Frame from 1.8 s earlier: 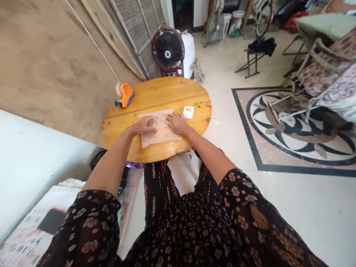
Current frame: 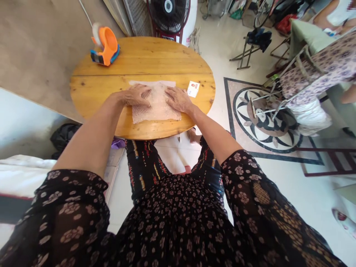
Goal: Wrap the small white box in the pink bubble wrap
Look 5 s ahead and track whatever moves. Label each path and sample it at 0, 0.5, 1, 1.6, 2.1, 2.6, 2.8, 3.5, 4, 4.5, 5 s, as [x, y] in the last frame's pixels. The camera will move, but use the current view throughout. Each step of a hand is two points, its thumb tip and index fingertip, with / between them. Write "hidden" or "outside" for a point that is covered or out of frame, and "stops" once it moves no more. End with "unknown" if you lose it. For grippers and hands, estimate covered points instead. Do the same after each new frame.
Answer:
small white box: [193, 89] [193, 89] [193, 89] [193, 89] [193, 89] [193, 89] [185, 89] [150, 91] [155, 91] stops
right hand: [165, 98]/[166, 91] [167, 99]/[166, 91] [167, 100]/[166, 91] [166, 93]/[166, 92] [164, 86]/[162, 82] [169, 84]/[164, 79] [183, 87]/[179, 76] [154, 97]/[152, 89] [154, 96]/[153, 89] [159, 100]/[151, 84] [159, 98]/[151, 85]

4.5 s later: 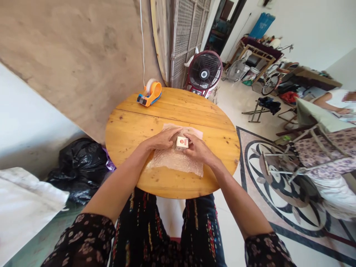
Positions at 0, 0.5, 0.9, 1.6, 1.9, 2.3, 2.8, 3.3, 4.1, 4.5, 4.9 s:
pink bubble wrap sheet: [177, 152] [177, 152] [177, 152] [177, 152] [179, 141] [180, 140] [181, 140] [181, 141] [182, 140] [180, 139] [177, 138]
left hand: [171, 142]/[183, 130] [171, 143]/[182, 131] [171, 143]/[183, 133] [171, 143]/[182, 132] [173, 141]/[184, 133] [178, 130]/[183, 130] [180, 142]/[185, 131] [181, 138]/[181, 140] [182, 138]/[178, 141] [183, 138]/[181, 141] [182, 138]/[182, 139]
right hand: [186, 150]/[182, 135] [187, 150]/[182, 135] [185, 150]/[182, 136] [178, 179]/[178, 163] [186, 156]/[184, 157] [188, 141]/[186, 142] [187, 138]/[185, 140] [187, 137]/[188, 140] [192, 139]/[188, 136] [187, 142]/[181, 140] [181, 145]/[180, 142]

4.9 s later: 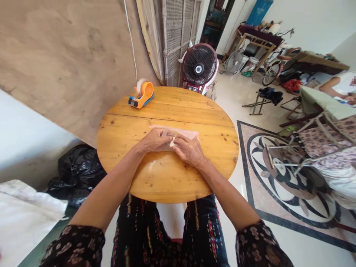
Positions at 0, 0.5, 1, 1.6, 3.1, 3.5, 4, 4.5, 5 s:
right hand: [174, 146]/[173, 143] [174, 147]/[172, 141] [174, 147]/[173, 141] [175, 147]/[173, 142] [176, 147]/[175, 131] [177, 147]/[175, 135] [174, 147]/[174, 131] [174, 148]/[174, 131] [175, 148]/[171, 138]

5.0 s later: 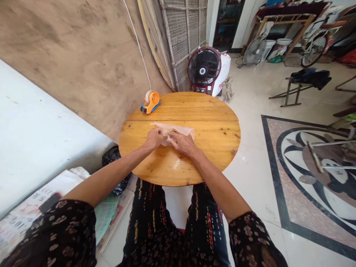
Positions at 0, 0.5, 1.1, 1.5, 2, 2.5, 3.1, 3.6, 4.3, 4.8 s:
pink bubble wrap sheet: [171, 134] [171, 134] [173, 134] [172, 135] [173, 133] [174, 131] [174, 135] [178, 137] stops
left hand: [165, 136]/[161, 136] [170, 134]/[166, 134] [170, 137]/[170, 137] [165, 140]/[171, 137] [169, 139]/[173, 139] [168, 142]/[174, 140] [168, 142]/[173, 143] [168, 142]/[174, 140] stops
right hand: [170, 141]/[167, 134] [170, 141]/[167, 136] [172, 140]/[171, 134] [171, 141]/[171, 133] [173, 141]/[171, 133] [172, 142]/[170, 129] [179, 140]/[177, 131] [189, 140]/[192, 138] [186, 139]/[191, 139] [186, 137]/[189, 139]

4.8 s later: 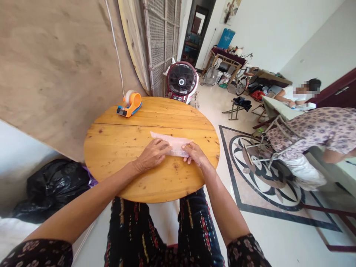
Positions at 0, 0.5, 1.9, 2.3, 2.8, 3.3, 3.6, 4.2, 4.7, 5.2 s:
pink bubble wrap sheet: [175, 146] [177, 148] [179, 147] [175, 141] [176, 140] [177, 140] [175, 142] [174, 142] [179, 139] [183, 141]
left hand: [163, 153]/[173, 149] [166, 154]/[174, 153] [168, 153]/[175, 152] [169, 153]/[176, 154] [176, 152]/[173, 150] [173, 148]/[174, 149] stops
right hand: [182, 145]/[183, 147] [182, 149]/[184, 152] [181, 146]/[182, 145] [175, 144]/[177, 142] [179, 150]/[172, 138] [181, 148]/[173, 135] [182, 142]/[177, 137] [176, 133]/[175, 130] [180, 128]/[180, 130] [186, 132]/[184, 132]

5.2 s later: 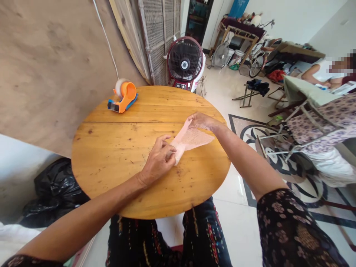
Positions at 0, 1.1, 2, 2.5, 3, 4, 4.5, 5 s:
pink bubble wrap sheet: [186, 141] [182, 145] [184, 143] [181, 146] stops
right hand: [189, 128]/[188, 128] [178, 125]/[175, 127] [202, 121]/[198, 117] [194, 128]/[185, 128] [196, 129]/[187, 133] [181, 135]/[177, 136] [182, 136]/[178, 134] unknown

